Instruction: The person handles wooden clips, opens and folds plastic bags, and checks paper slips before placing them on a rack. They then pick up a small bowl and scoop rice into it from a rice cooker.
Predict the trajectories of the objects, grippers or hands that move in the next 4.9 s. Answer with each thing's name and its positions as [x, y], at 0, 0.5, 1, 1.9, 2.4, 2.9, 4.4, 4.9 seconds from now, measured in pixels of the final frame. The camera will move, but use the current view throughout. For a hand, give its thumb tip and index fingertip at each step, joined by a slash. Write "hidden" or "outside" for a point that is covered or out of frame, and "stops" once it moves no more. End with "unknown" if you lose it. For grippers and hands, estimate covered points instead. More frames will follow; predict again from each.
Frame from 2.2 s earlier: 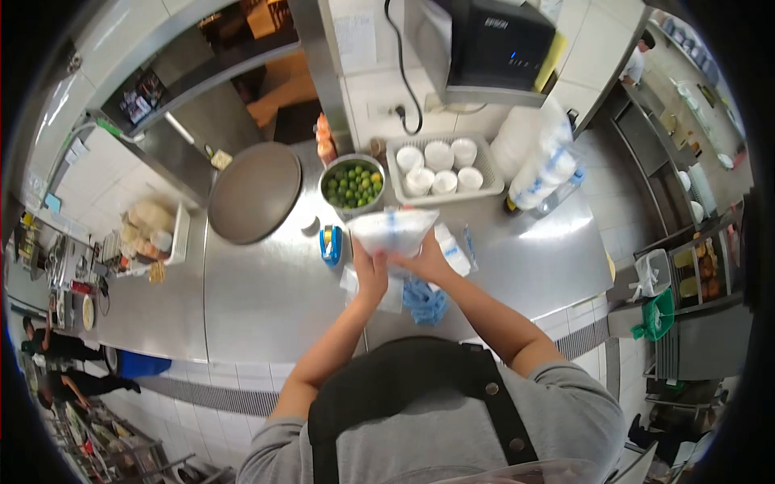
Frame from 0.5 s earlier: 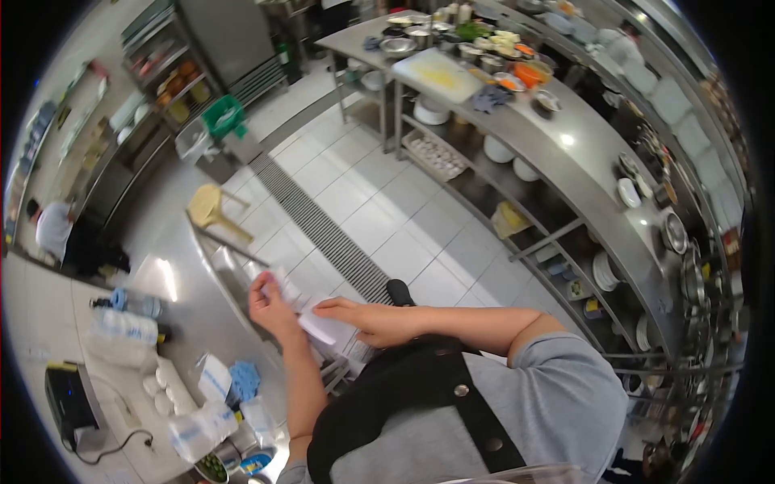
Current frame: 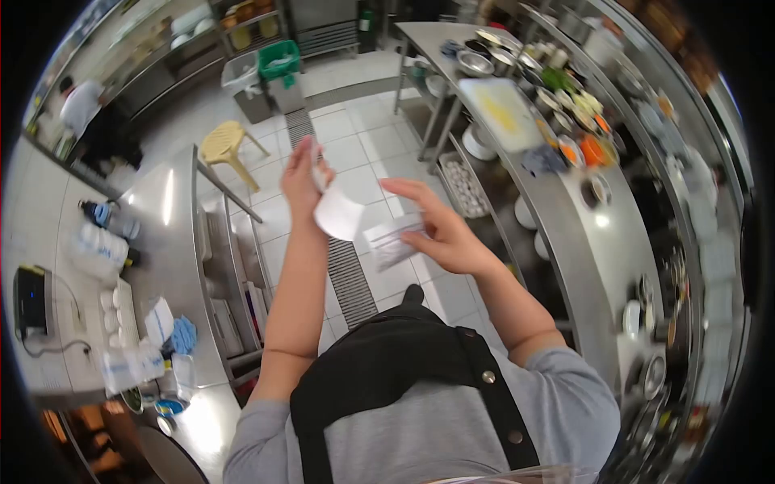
white paper order slip: [390, 232] [514, 113] [623, 99] [664, 69] [664, 69] hidden hidden hidden
white paper order slip: [395, 248] [528, 155] [632, 138] [661, 89] [622, 251] [557, 417] hidden hidden
white paper order slip: [320, 173] [446, 110] [486, 112] [523, 114] [557, 213] [511, 377] hidden hidden
left hand: [309, 149]/[308, 140] [435, 87]/[430, 83] [485, 98]/[485, 98] [527, 103]/[527, 106] [569, 215]/[560, 204] [517, 400]/[516, 390] outside outside
right hand: [410, 237]/[386, 187] [532, 158]/[531, 121] [640, 122]/[633, 105] [662, 77]/[674, 74] [621, 251]/[631, 236] [541, 423]/[548, 432] unknown

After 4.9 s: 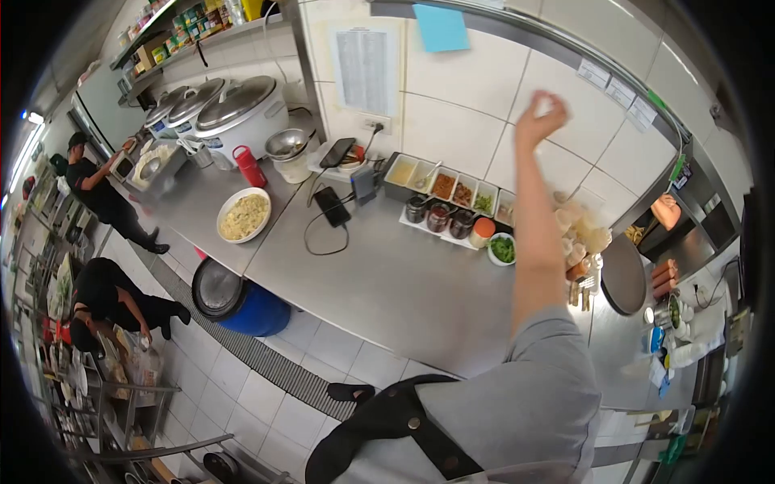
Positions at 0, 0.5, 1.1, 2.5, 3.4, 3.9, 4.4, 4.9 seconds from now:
white paper order slip: hidden [142, 353] [83, 347] [23, 302] [24, 300] hidden hidden hidden
left hand: [307, 429]/[312, 435] [135, 358]/[138, 356] [80, 350]/[80, 347] [119, 431]/[120, 433] [122, 416]/[126, 419] [122, 402]/[125, 405] [130, 365]/[132, 365] [151, 317]/[152, 316]
right hand: [533, 92]/[544, 95] [227, 405]/[219, 402] [135, 341]/[136, 340] [24, 299]/[24, 300] [23, 301]/[23, 305] [142, 306]/[145, 300] [197, 346]/[201, 346] [237, 258]/[243, 258]

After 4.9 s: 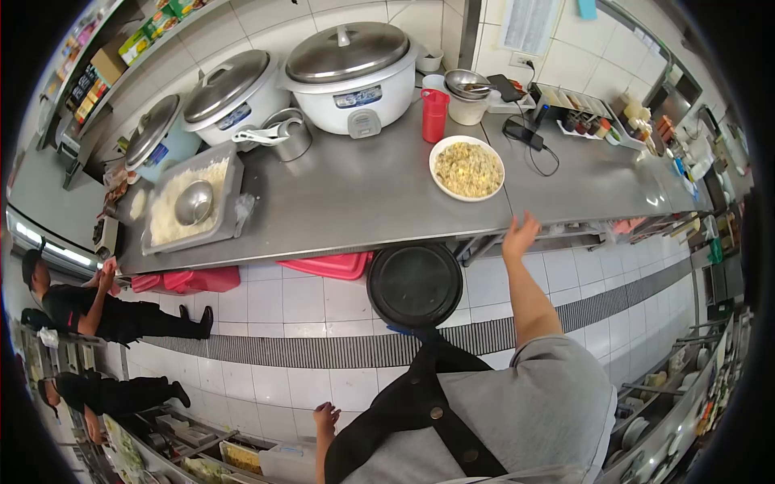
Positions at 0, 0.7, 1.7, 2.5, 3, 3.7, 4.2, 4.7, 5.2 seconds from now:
small white bowl: [429, 60] [429, 60] [433, 69] [250, 308] [200, 282] [167, 209] [147, 215] [142, 209] [140, 209]
white plastic rice paddle: hidden hidden hidden hidden [256, 134] [255, 128] [246, 125] [216, 61] [202, 72]
left hand: [331, 403]/[329, 401] [353, 439]/[353, 440] [349, 447]/[349, 449] [238, 338]/[270, 310] [171, 292]/[203, 260] [143, 210]/[178, 192] [131, 209]/[161, 201] [125, 210]/[148, 196] [122, 213]/[145, 193]
right hand: [516, 216]/[526, 212] [429, 78]/[430, 75] [435, 55]/[437, 59] [269, 308]/[259, 305] [254, 148]/[261, 135] [262, 130]/[261, 127] [243, 136]/[249, 123] [216, 56]/[217, 53] [208, 77]/[209, 68]

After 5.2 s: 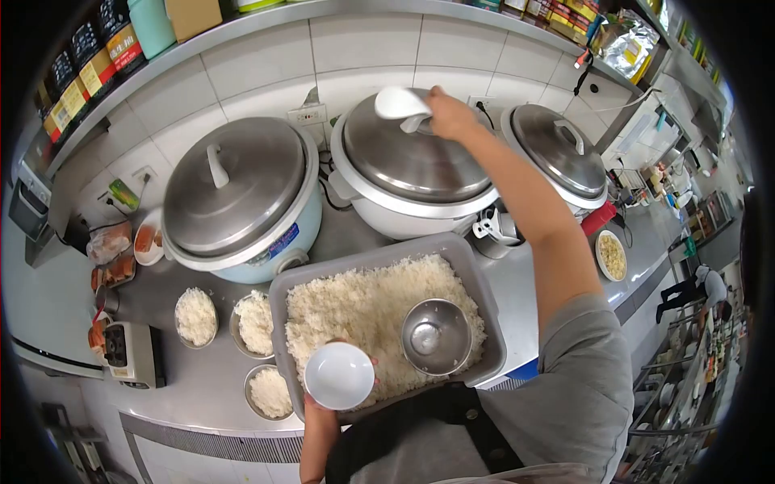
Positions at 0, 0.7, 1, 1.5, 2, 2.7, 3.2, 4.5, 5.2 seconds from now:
small white bowl: [339, 376] [287, 381] [322, 371] [318, 394] [332, 352] [393, 298] [414, 265] [415, 185] [418, 164]
white plastic rice paddle: [409, 104] [377, 85] [255, 128] [210, 164] [231, 147] [464, 125] [468, 137] [463, 130] [438, 136]
large steel rice cooker lid with white handle: [418, 144] [391, 132] [291, 149] [251, 178] stops
left hand: [297, 400]/[338, 343] [260, 405]/[281, 350] [291, 400]/[315, 333] [313, 426]/[309, 368] [328, 387]/[331, 334] [420, 332]/[371, 274] [447, 283]/[390, 246] [441, 204]/[386, 165] [442, 182]/[402, 148]
right hand: [431, 120]/[427, 104] [399, 94]/[399, 86] [288, 122]/[284, 112] [231, 152]/[231, 147] [260, 149]/[256, 131] [473, 122]/[474, 123] [477, 134]/[475, 138] [475, 130]/[472, 128] [476, 149]/[457, 130]

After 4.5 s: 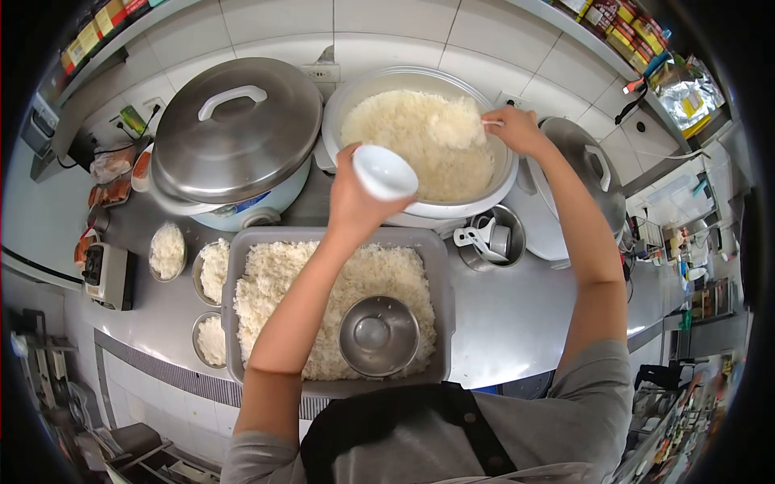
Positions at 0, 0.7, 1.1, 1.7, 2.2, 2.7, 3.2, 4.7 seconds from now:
small white bowl: [385, 173] [396, 149] [382, 163] [375, 230] [374, 226] [373, 225] [372, 228] [398, 167]
white plastic rice paddle: [472, 123] [415, 122] [405, 170] [457, 139] [442, 160] [438, 175] [450, 167] [442, 124]
left hand: [409, 201]/[358, 143] [417, 177]/[384, 128] [409, 191]/[362, 133] [402, 255]/[350, 200] [400, 248]/[351, 200] [400, 247]/[354, 201] [402, 252]/[350, 202] [424, 194]/[380, 137]
right hand: [485, 128]/[484, 124] [462, 148]/[440, 120] [450, 189]/[427, 169] [477, 136]/[469, 132] [448, 160]/[447, 155] [440, 180]/[436, 176] [453, 172]/[452, 167] [475, 163]/[464, 133]

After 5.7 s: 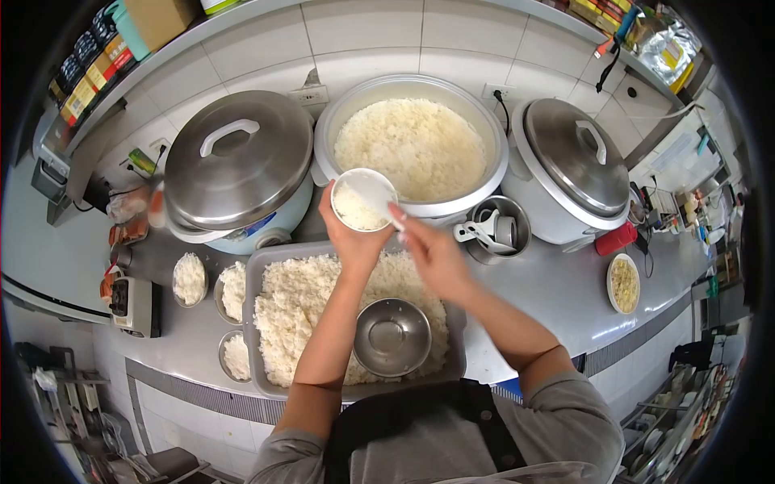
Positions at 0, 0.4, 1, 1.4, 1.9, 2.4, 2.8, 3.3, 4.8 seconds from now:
small white bowl: [363, 201] [353, 225] [357, 227] [356, 227] [370, 179] [368, 185] [373, 200] [367, 204] [318, 306]
white plastic rice paddle: [379, 200] [442, 159] [442, 166] [440, 176] [413, 126] [383, 182] [395, 168] [375, 200] [425, 287]
left hand: [396, 212]/[334, 182] [387, 240]/[321, 203] [391, 243]/[327, 208] [389, 244]/[327, 210] [402, 192]/[342, 162] [399, 196]/[339, 167] [396, 214]/[342, 174] [386, 225]/[337, 181] [354, 323]/[283, 281]
right hand: [411, 231]/[400, 202] [456, 153]/[455, 151] [451, 166]/[449, 157] [450, 174]/[448, 168] [443, 139]/[430, 129] [416, 240]/[402, 196] [427, 195]/[415, 181] [412, 232]/[397, 204] [434, 296]/[430, 283]

